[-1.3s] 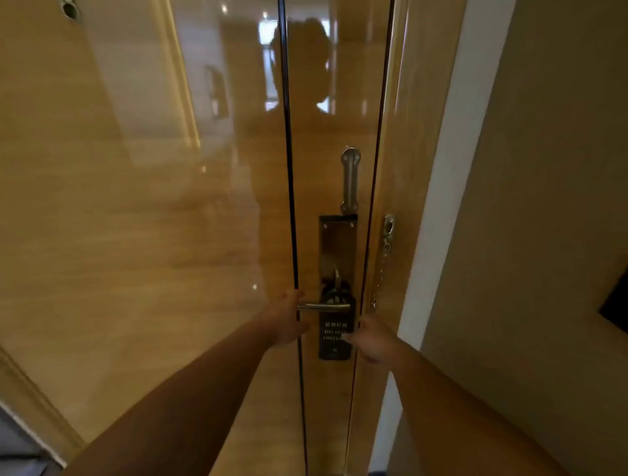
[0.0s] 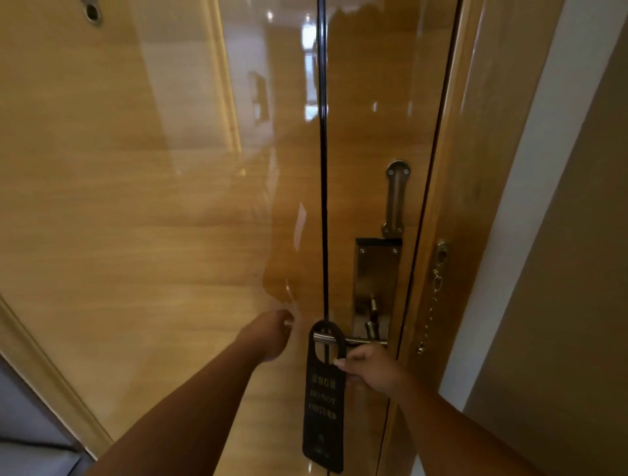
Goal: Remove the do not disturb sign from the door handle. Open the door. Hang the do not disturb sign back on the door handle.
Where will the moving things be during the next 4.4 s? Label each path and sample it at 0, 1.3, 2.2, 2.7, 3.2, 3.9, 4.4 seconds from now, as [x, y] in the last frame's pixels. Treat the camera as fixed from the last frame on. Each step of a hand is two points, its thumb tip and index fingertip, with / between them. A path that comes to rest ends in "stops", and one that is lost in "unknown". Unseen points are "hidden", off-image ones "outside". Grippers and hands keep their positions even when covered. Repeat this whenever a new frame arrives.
black do not disturb sign: [325, 400] [422, 413] outside outside outside hidden hidden
glossy wooden door: [240, 236] [276, 227] [25, 403] hidden hidden hidden hidden
left hand: [290, 322]/[293, 316] [350, 366]/[348, 359] outside outside unknown
right hand: [335, 363]/[336, 371] [441, 388]/[421, 388] outside outside outside unknown

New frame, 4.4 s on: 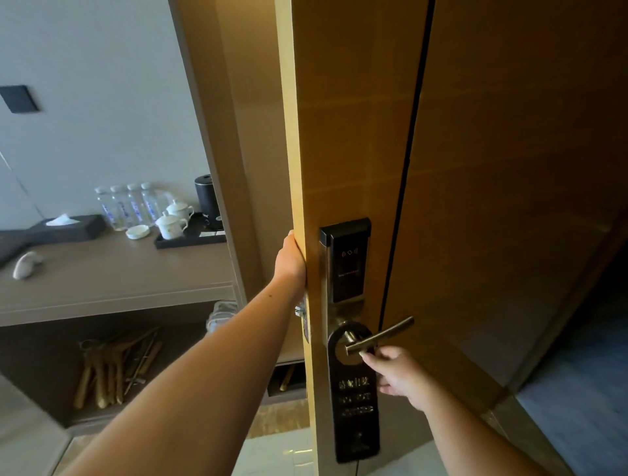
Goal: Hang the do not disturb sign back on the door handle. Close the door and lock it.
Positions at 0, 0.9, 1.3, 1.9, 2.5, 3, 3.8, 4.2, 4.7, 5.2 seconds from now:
black do not disturb sign: [354, 395] [395, 439] hidden hidden hidden hidden hidden hidden hidden hidden
glossy wooden door: [427, 216] [476, 237] [609, 284] outside outside outside outside outside outside outside
left hand: [294, 233]/[313, 238] [356, 278]/[362, 289] [456, 332]/[462, 351] outside outside outside outside outside outside unknown
right hand: [359, 356]/[362, 361] [490, 382]/[476, 371] [604, 436]/[578, 424] outside unknown

